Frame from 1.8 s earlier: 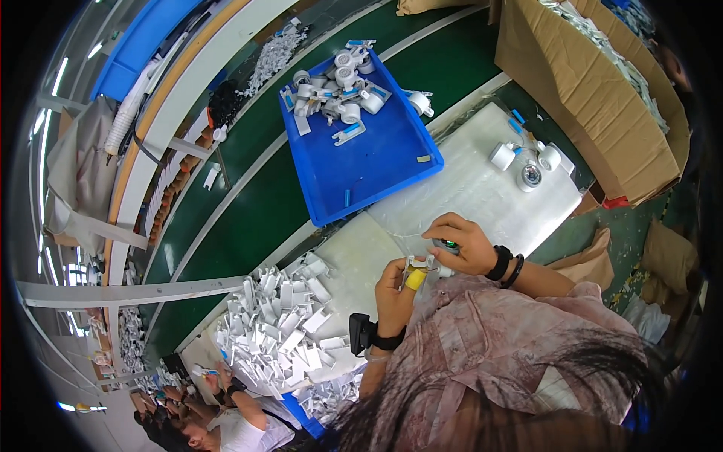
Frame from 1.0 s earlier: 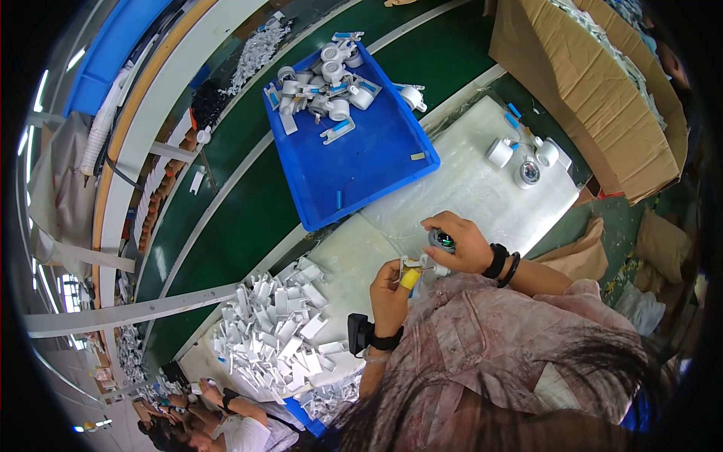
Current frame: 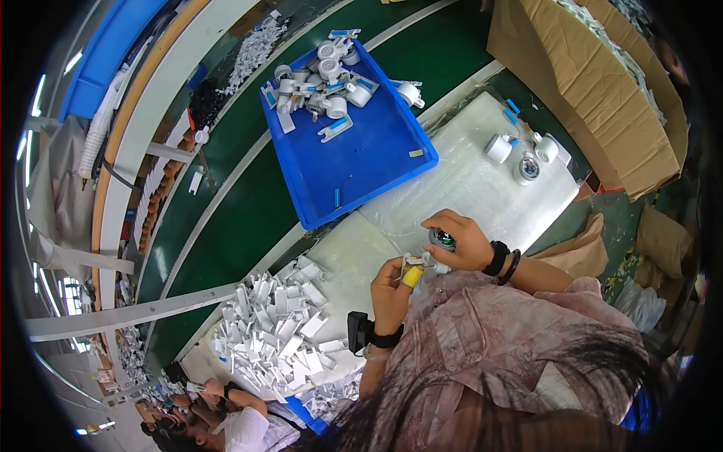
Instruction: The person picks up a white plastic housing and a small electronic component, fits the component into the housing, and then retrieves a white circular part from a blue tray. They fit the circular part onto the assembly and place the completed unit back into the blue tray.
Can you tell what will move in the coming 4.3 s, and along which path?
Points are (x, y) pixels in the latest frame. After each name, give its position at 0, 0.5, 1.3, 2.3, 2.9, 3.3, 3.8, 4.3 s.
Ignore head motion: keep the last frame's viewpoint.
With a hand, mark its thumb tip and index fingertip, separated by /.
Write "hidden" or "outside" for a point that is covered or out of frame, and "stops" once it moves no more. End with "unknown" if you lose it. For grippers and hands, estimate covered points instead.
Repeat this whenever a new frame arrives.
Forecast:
white round head with wired housing: (437, 244) (438, 246) (371, 266) (383, 226) (402, 233) (404, 235) stops
left hand: (417, 270)/(411, 259) (417, 274)/(413, 263) (358, 264)/(353, 253) (335, 245)/(342, 237) (358, 254)/(356, 245) (366, 257)/(363, 248) stops

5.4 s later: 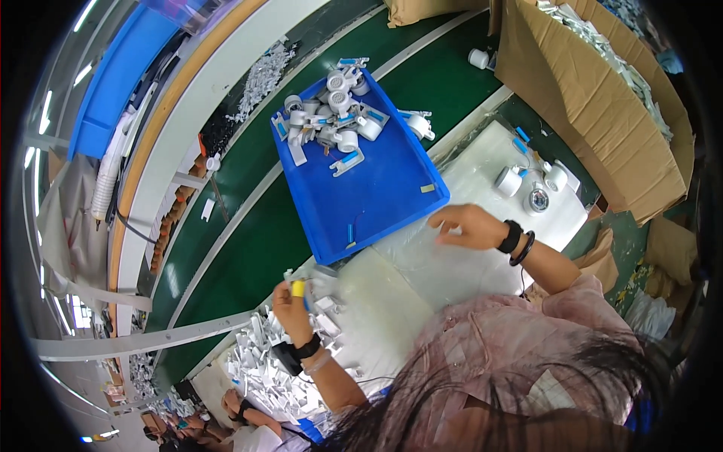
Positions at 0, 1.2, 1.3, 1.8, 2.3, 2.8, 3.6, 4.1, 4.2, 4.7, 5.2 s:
white round head with wired housing: (316, 282) (235, 314) stops
white round head with wired housing: (419, 125) (447, 137) (444, 160) (472, 263) (461, 307) (465, 317) (433, 289) (430, 290) (431, 291) (435, 292) (438, 290)
left hand: (299, 285)/(294, 280) (393, 266)/(381, 245) (426, 257)/(400, 230) (425, 286)/(415, 274) (416, 298)/(404, 279) (425, 306)/(414, 284) (419, 296)/(424, 284) (430, 314)/(429, 295) (432, 316)/(432, 297) (436, 318)/(436, 297) (439, 316)/(437, 296)
right hand: (439, 247)/(430, 228) (443, 144)/(438, 115) (443, 170)/(437, 136) (478, 219)/(460, 242) (448, 307)/(443, 303) (458, 315)/(457, 314) (451, 292)/(450, 289) (450, 303)/(446, 305) stops

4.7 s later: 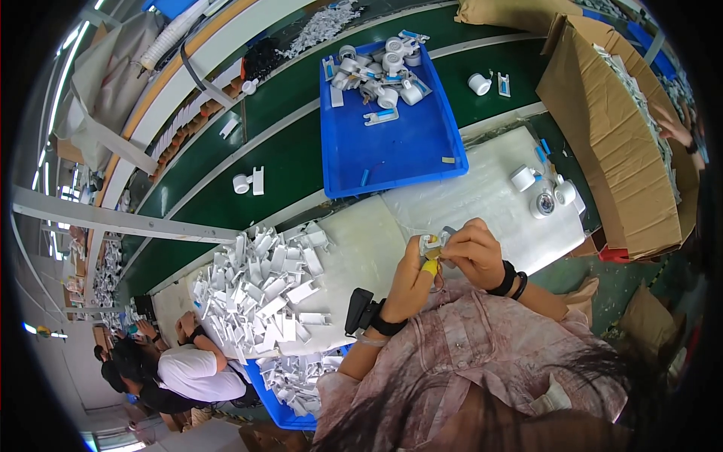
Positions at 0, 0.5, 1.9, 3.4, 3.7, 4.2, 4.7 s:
white round head with wired housing: (434, 243) (437, 242) (438, 244) (441, 248) (440, 249) (439, 252) (427, 256)
left hand: (431, 263)/(436, 243) (434, 263)/(437, 242) (428, 251)/(434, 244) (427, 259)/(425, 250) (426, 260)/(424, 251) (427, 262)/(424, 253) (416, 252)/(413, 245)
right hand: (448, 254)/(446, 252) (448, 253)/(448, 249) (449, 248)/(448, 229) (442, 246)/(447, 230) (442, 248)/(446, 231) (443, 250)/(445, 233) (439, 240)/(441, 225)

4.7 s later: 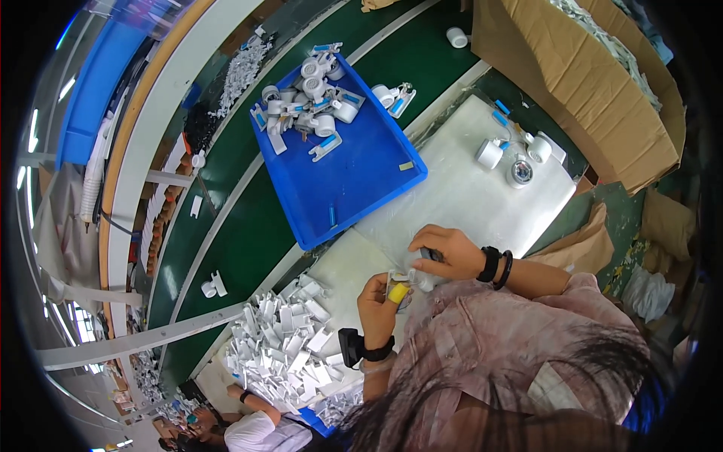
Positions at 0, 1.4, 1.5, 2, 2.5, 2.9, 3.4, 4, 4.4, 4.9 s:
white round head with wired housing: (419, 271) (273, 252) (273, 252) (273, 252) (257, 255) (217, 345) stops
white round head with wired housing: (389, 98) (408, 89) (417, 93) (435, 212) (408, 232) (379, 276) (398, 286) (399, 288) (404, 292) (407, 292)
left hand: (401, 283)/(396, 275) (302, 273)/(293, 266) (315, 271)/(309, 263) (321, 265)/(309, 260) (273, 254)/(262, 253) (413, 281)/(387, 241) (409, 280)/(392, 249) (404, 280)/(407, 260) (414, 288)/(414, 267) (416, 289)/(416, 267)
right hand: (419, 265)/(416, 248) (415, 96)/(418, 89) (418, 93)/(427, 88) (442, 190)/(450, 190) (435, 234)/(436, 238) (411, 261)/(404, 267) (430, 278)/(424, 272) (430, 276)/(428, 274) stops

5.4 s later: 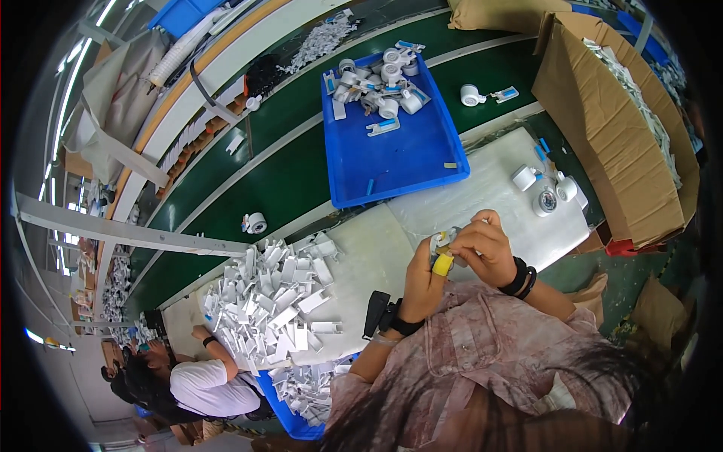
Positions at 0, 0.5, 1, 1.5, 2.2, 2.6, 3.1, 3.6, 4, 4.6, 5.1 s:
white round head with wired housing: (444, 242) (443, 243) (451, 242) (459, 242) (459, 250) (460, 248) (462, 248) (461, 249) (443, 259) (300, 205) (273, 186)
white round head with wired housing: (472, 95) (472, 95) (472, 95) (472, 95) (472, 95) (472, 95) (472, 95) (472, 95) (472, 95) (472, 95) (425, 37)
left hand: (446, 255)/(444, 240) (442, 256)/(443, 238) (437, 251)/(443, 243) (436, 261)/(431, 251) (437, 265)/(433, 254) (438, 265)/(434, 255) (439, 266)/(435, 255) (438, 266)/(434, 256) (425, 261)/(420, 252) (284, 202)/(283, 203) (308, 210)/(301, 203)
right hand: (455, 250)/(455, 247) (454, 251)/(455, 248) (454, 247)/(453, 238) (457, 237)/(457, 228) (457, 241)/(455, 235) (459, 241)/(457, 230) (458, 243)/(456, 231) (456, 244)/(456, 235) (454, 240)/(451, 234) (473, 131)/(473, 130) (462, 101)/(469, 106)

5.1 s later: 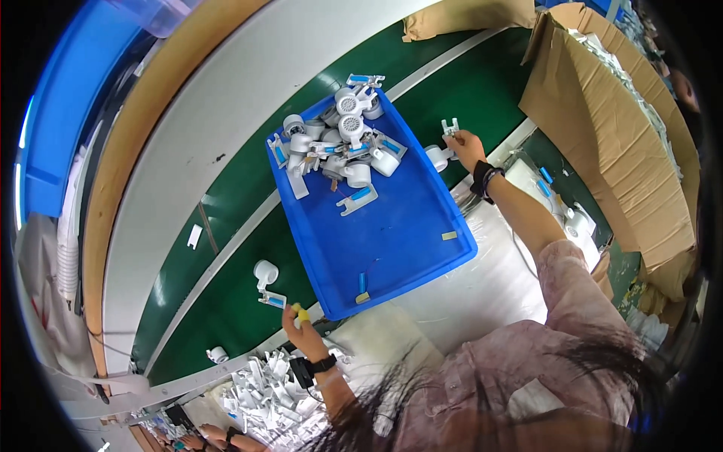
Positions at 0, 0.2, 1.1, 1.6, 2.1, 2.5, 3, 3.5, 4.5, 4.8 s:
white round head with wired housing: (441, 151) (468, 158) (465, 391) (462, 392) (471, 404) (475, 401) (474, 401) (472, 401) (475, 398) (488, 392)
left hand: (299, 314)/(289, 309) (335, 329)/(333, 321) (468, 377)/(458, 350) (448, 370)/(449, 353) (467, 383)/(468, 368) (468, 382)/(470, 365) (469, 378)/(467, 359) (465, 375)/(463, 364) (465, 374)/(469, 363) (480, 378)/(475, 364)
right hand: (443, 140)/(451, 142) (458, 148)/(462, 149) (485, 372)/(479, 367) (484, 359)/(483, 360) (480, 374)/(481, 377) (480, 374)/(480, 377) (482, 371)/(481, 376) (479, 376)/(479, 378) (485, 370)/(484, 366) (475, 353)/(463, 349)

